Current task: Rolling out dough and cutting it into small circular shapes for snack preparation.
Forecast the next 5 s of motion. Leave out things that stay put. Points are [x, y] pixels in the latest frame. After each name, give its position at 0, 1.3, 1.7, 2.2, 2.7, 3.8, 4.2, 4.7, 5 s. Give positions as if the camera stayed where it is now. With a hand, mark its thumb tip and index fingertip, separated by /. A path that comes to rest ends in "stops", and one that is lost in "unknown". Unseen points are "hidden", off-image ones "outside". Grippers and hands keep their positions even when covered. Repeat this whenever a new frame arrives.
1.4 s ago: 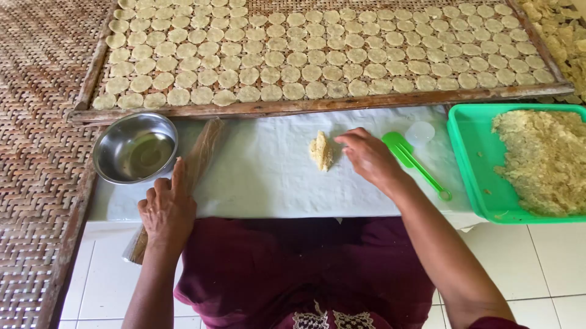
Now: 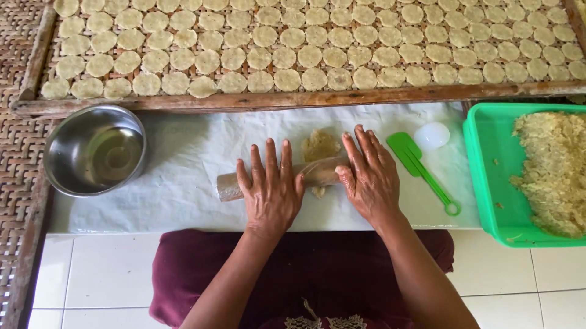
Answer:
plastic-wrapped wooden rolling pin: [298, 177] [294, 180] [269, 124] [249, 122] [256, 126] [258, 129] [258, 138] [281, 186] [290, 184]
small piece of yellow dough: [320, 160] [315, 164] [312, 172] [308, 180] [309, 180] [304, 190] [303, 187] [309, 194] [317, 192]
left hand: [300, 173]/[283, 141] [307, 193]/[288, 153] [260, 159]/[242, 116] [247, 156]/[213, 113] [253, 161]/[218, 117] [255, 165]/[222, 121] [256, 171]/[224, 124] [276, 208]/[270, 160] [300, 185]/[290, 154]
right hand: [339, 164]/[347, 132] [334, 169]/[347, 133] [360, 122]/[365, 103] [317, 154]/[309, 142] [311, 158]/[309, 130] [312, 228]/[303, 211] [318, 184]/[318, 176] [327, 167]/[332, 151] [329, 148]/[329, 135]

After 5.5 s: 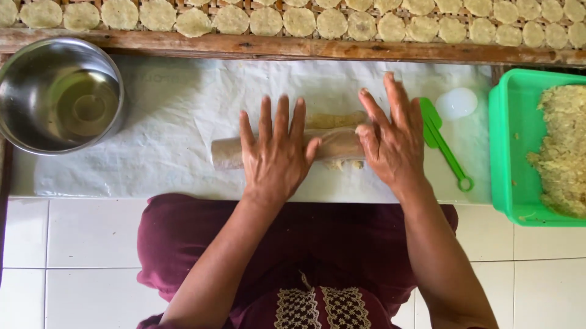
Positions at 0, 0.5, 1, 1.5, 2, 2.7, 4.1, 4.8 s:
plastic-wrapped wooden rolling pin: [309, 146] [320, 133] [327, 144] [325, 142] [327, 144] [326, 134] [268, 95] [271, 99]
small piece of yellow dough: [335, 139] [347, 132] [338, 136] [337, 130] [342, 142] [339, 140] [333, 132] [331, 129]
left hand: [317, 141]/[298, 102] [327, 158]/[327, 99] [322, 131]/[320, 83] [316, 132]/[308, 85] [322, 128]/[313, 81] [316, 101]/[315, 52] [255, 135]/[217, 73] [259, 136]/[225, 74]
right hand: [363, 125]/[360, 96] [368, 160]/[374, 114] [366, 136]/[366, 105] [364, 127]/[367, 93] [368, 125]/[374, 90] [362, 97]/[366, 62] [343, 134]/[345, 128] [352, 150]/[356, 145]

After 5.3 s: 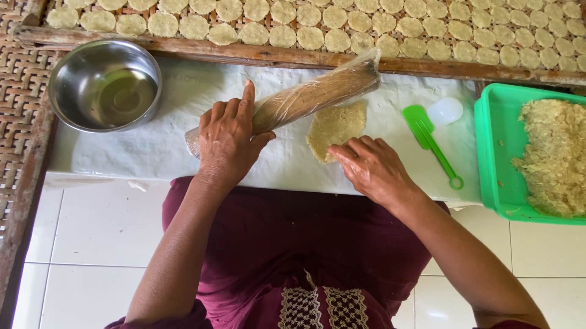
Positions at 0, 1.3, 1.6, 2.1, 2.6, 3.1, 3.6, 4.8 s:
plastic-wrapped wooden rolling pin: [284, 106] [336, 125] [333, 134] [336, 137] [335, 133] [331, 160] [282, 95] [332, 140]
small piece of yellow dough: [336, 131] [344, 126] [347, 122] [348, 134] [347, 133] [344, 136] [344, 145] [342, 161]
left hand: [271, 139]/[246, 81] [336, 94]/[323, 47] [324, 109]/[311, 74] [327, 113]/[315, 72] [327, 112]/[319, 70] [312, 176]/[309, 133] [262, 134]/[237, 84] [325, 112]/[311, 73]
right hand: [343, 164]/[334, 148] [369, 90]/[369, 67] [366, 105]/[365, 82] [371, 108]/[371, 81] [363, 102]/[362, 76] [368, 151]/[371, 111] [348, 124]/[336, 107] [364, 103]/[365, 78]

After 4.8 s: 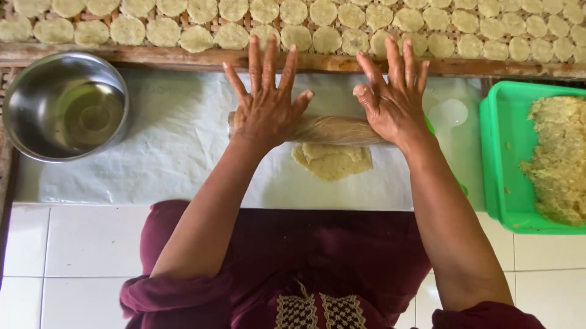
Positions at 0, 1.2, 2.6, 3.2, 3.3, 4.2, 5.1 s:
plastic-wrapped wooden rolling pin: [322, 129] [317, 135] [321, 132] [325, 113] [325, 110] [325, 65] [317, 67]
left hand: [314, 98]/[297, 50] [305, 117]/[294, 73] [311, 145]/[297, 103] [293, 134]/[297, 93] [294, 133]/[298, 93] [288, 114]/[270, 61] [286, 116]/[262, 62]
right hand: [359, 86]/[361, 55] [353, 103]/[355, 70] [354, 130]/[358, 86] [438, 115]/[440, 94] [439, 110]/[443, 100] [391, 136]/[393, 122] [324, 159]/[324, 151]

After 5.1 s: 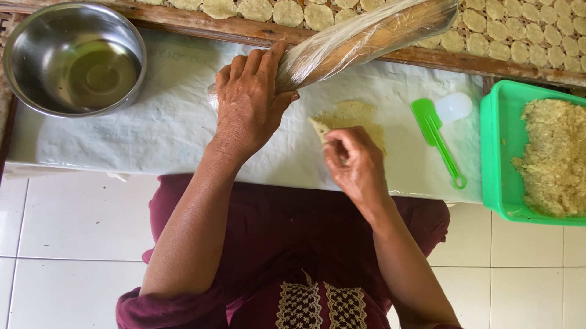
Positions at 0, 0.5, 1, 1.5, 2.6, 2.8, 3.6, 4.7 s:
plastic-wrapped wooden rolling pin: [331, 51] [331, 57] [326, 59] [330, 60] [327, 127] [333, 149] [333, 146] [320, 88]
small piece of yellow dough: [348, 131] [362, 140] [362, 140] [362, 140] [362, 140] [365, 142] [368, 134] [354, 146]
green plastic spatula: [437, 141] [437, 141] [430, 144] [412, 114] [441, 139] stops
left hand: [296, 99]/[281, 41] [294, 102]/[281, 44] [291, 102]/[280, 44] [292, 104]/[281, 42] [295, 149]/[303, 98] [306, 168]/[314, 125] [324, 162]/[311, 114] [299, 126]/[283, 80]
right hand: [328, 144]/[328, 137] [373, 154]/[371, 143] [428, 155]/[441, 119] [409, 115]/[406, 105] [476, 124]/[472, 120] [394, 130]/[387, 117] [372, 139]/[368, 109] [375, 149]/[385, 135]

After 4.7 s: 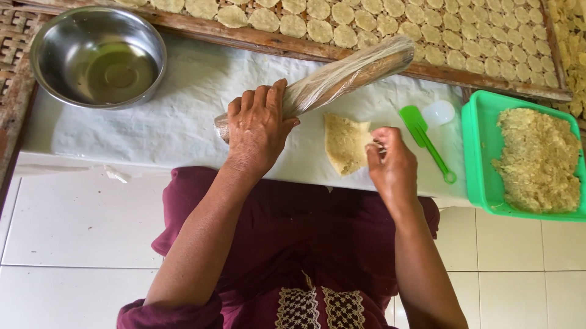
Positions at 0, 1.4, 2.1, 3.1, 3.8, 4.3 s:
plastic-wrapped wooden rolling pin: [316, 89] [333, 118] [332, 139] [336, 160] [334, 157] [304, 98]
small piece of yellow dough: [348, 143] [350, 137] [352, 129] [351, 136] [349, 135] [341, 137]
left hand: [296, 124]/[282, 81] [334, 91]/[323, 45] [319, 158]/[312, 116] [329, 160]/[318, 119] [316, 173]/[317, 131] [275, 135]/[269, 80]
right hand: [367, 147]/[376, 134] [365, 77]/[366, 52] [364, 137]/[368, 102] [363, 165]/[364, 128] [363, 162]/[365, 122] [334, 189]/[339, 163]

